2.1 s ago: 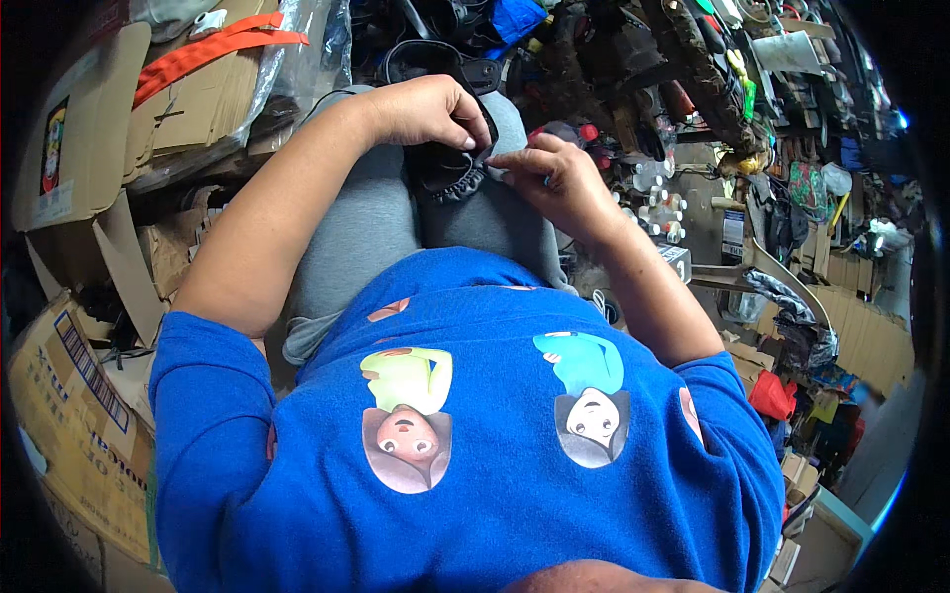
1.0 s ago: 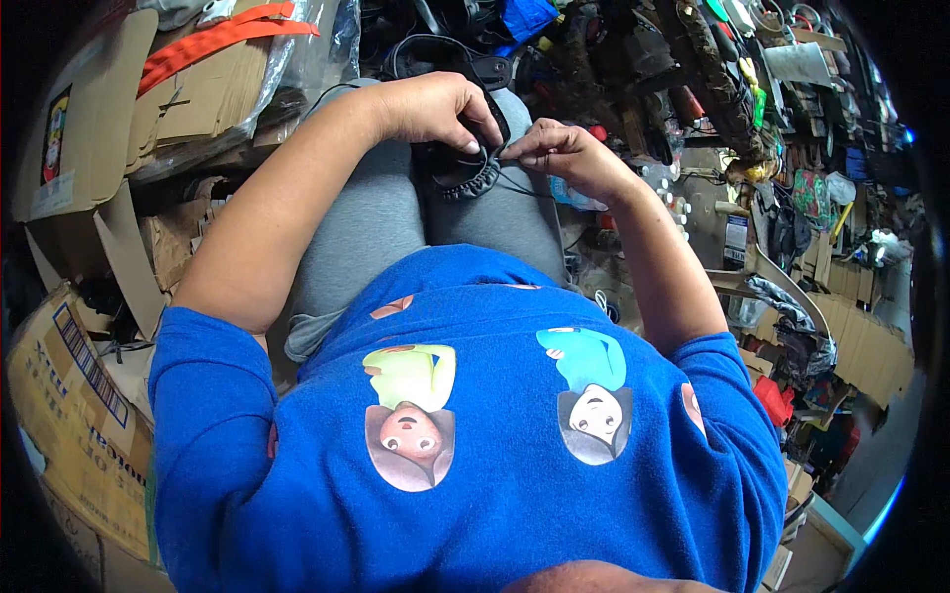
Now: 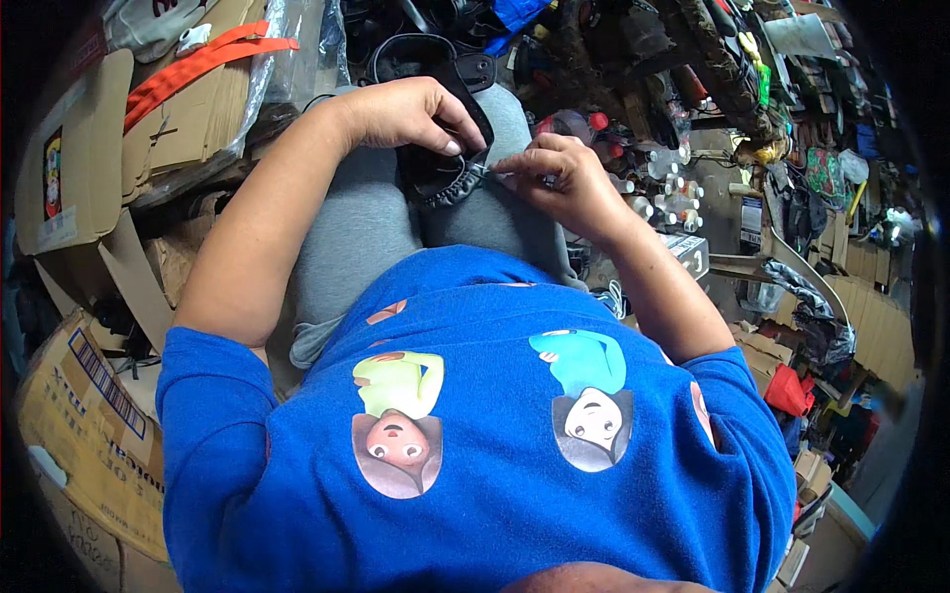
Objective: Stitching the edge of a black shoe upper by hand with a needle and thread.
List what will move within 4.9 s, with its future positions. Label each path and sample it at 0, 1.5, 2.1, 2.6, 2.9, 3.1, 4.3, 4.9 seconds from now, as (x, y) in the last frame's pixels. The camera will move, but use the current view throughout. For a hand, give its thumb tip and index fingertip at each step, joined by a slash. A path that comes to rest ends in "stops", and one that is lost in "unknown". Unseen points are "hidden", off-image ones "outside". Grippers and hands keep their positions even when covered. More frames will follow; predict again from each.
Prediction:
thin metal needle: (484, 169) (491, 154) (487, 152) (479, 157) (477, 160) (433, 176) (466, 157) (530, 107)
left hand: (453, 157)/(481, 149) (461, 157)/(485, 145) (462, 150)/(484, 140) (413, 91)/(440, 76) (350, 112)/(377, 90) (396, 182)/(411, 166) (430, 163)/(437, 155) (433, 171)/(449, 145)
right hand: (516, 186)/(500, 171) (516, 160)/(500, 152) (525, 162)/(501, 152) (502, 166)/(490, 153) (511, 183)/(487, 164) (507, 188)/(480, 163) (505, 162)/(483, 153) (555, 127)/(539, 114)

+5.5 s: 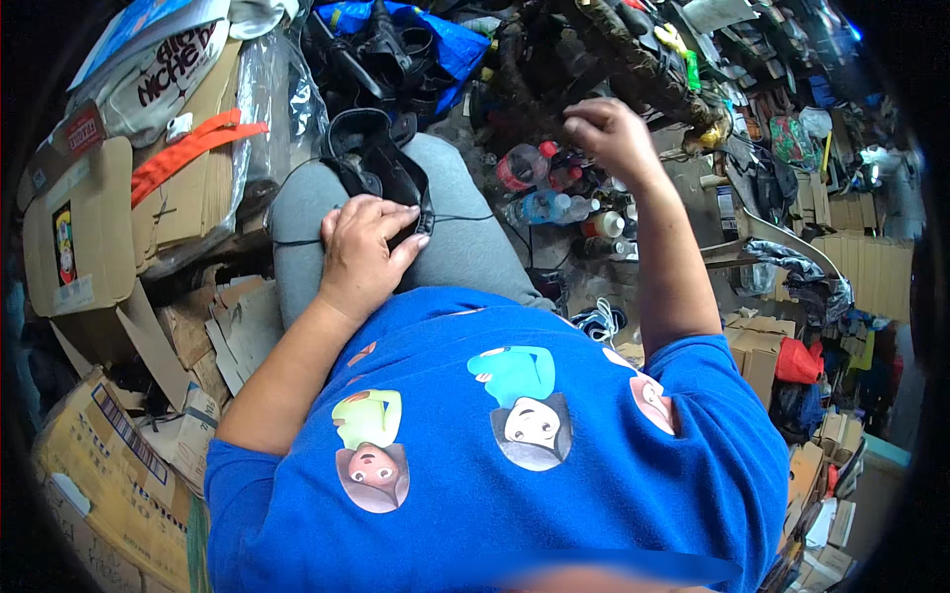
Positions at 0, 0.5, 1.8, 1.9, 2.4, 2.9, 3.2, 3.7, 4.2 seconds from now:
black leather shoe upper: (382, 166) (377, 163) (411, 131) stops
dark-handled awl: hidden hidden (494, 186) (494, 186) (490, 182) (489, 177) (488, 176) (473, 176) hidden
left hand: (418, 242)/(413, 213) (410, 251)/(401, 226) (442, 219)/(452, 197) (443, 220)/(452, 198) (443, 220)/(452, 201) (443, 219)/(451, 200) (447, 217)/(446, 210) (441, 217)/(449, 200) (433, 214)/(437, 199)
right hand: (570, 124)/(571, 112) (617, 19)/(630, 3) (504, 197)/(483, 182) (498, 194)/(483, 185) (495, 193)/(477, 181) (495, 187)/(479, 179) (493, 186)/(478, 180) (486, 182)/(470, 179) (463, 198)/(485, 189)

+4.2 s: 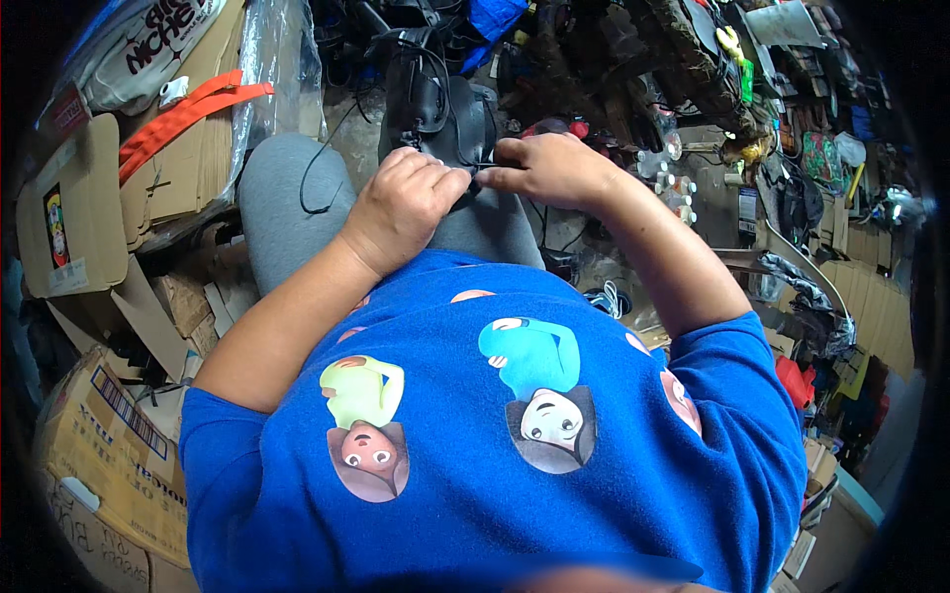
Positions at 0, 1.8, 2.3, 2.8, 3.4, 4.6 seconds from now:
black leather shoe upper: (435, 107) (431, 125) (418, 110) (401, 127) (407, 136) (401, 135)
black stitching thread: (318, 163) (318, 163) (318, 163) (318, 163) (489, 186) (509, 174)
dark-handled awl: hidden (569, 162) (729, 29) hidden hidden hidden
left hand: (451, 195)/(458, 180) (465, 135)/(459, 99) (428, 207)/(443, 161) (422, 219)/(438, 182) (423, 179)/(439, 162) (444, 173)/(452, 154)
right hand: (485, 180)/(509, 168) (563, 180)/(546, 144) (717, 28)/(724, 15) (691, 2)/outside (509, 196)/(513, 179) (646, 166)/(641, 156)

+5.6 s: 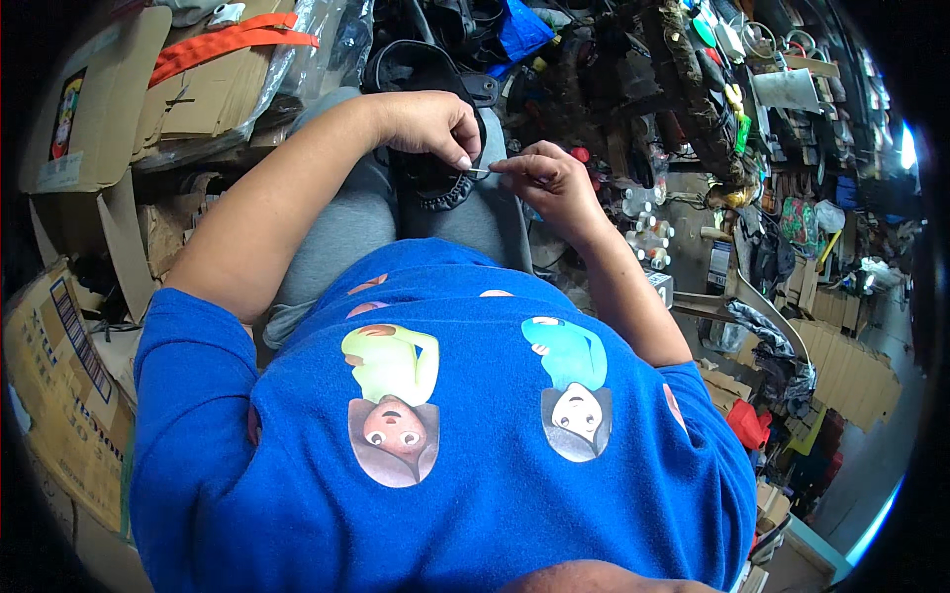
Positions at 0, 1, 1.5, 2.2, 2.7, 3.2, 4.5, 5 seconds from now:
black stitching thread: hidden hidden hidden (494, 180) (505, 185) (501, 181) (453, 157) (469, 169)
thin metal needle: (478, 170) (472, 179) (465, 178) hidden hidden (430, 132) (367, 119) hidden
left hand: (460, 173)/(459, 166) (461, 172)/(466, 166) (447, 176)/(468, 170) (416, 186)/(426, 168) (398, 167)/(412, 155) (421, 134)/(422, 118) (364, 108)/(374, 102) (384, 116)/(385, 98)
right hand: (508, 183)/(497, 168) (497, 205)/(486, 184) (500, 188)/(484, 182) (491, 186)/(493, 166) (572, 113)/(555, 126) (553, 137)/(547, 167) (573, 188)/(564, 177) (447, 147)/(459, 99)

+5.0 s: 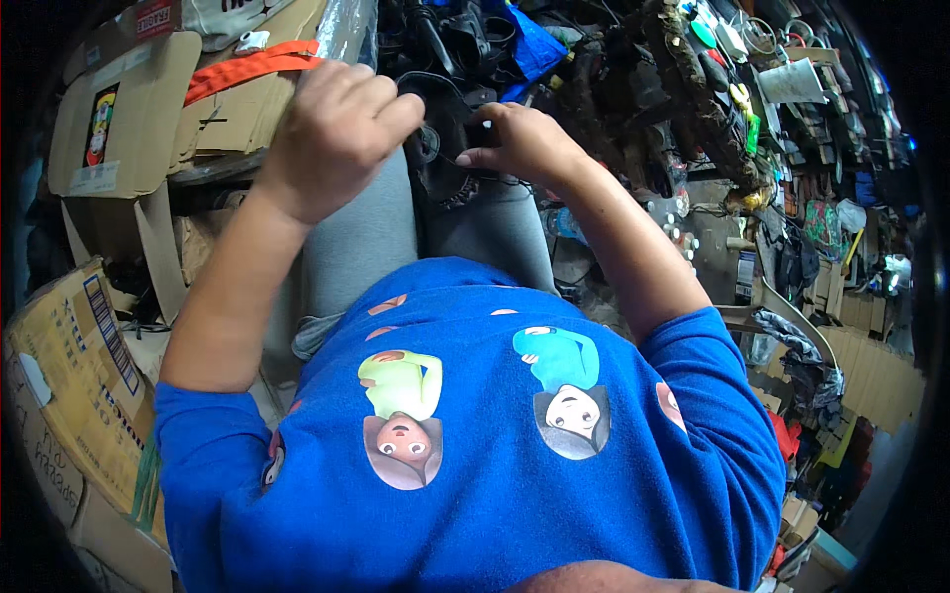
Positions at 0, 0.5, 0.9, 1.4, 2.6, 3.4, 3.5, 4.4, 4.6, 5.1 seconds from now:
black leather shoe upper: (445, 136) (431, 141) (430, 146) (438, 147) (454, 132) (469, 138) (450, 144) (454, 150) (444, 146) (439, 146)
black stitching thread: (475, 175) (445, 183) (338, 240) (363, 213) (369, 148) hidden hidden (500, 191) (500, 184) (502, 193)
left hand: (400, 134)/(399, 116) (381, 129)/(397, 109) (246, 326)/(236, 288) (307, 120)/(284, 114) (352, 175)/(349, 168) unknown
right hand: (464, 163)/(473, 117) (447, 178)/(465, 162) (447, 194)/(466, 179) (449, 209)/(467, 190) (471, 166)/(489, 163) (495, 167)/(516, 170) (479, 170)/(499, 166) (515, 206)/(526, 203) (518, 193)/(527, 183) (551, 217)/(561, 212)

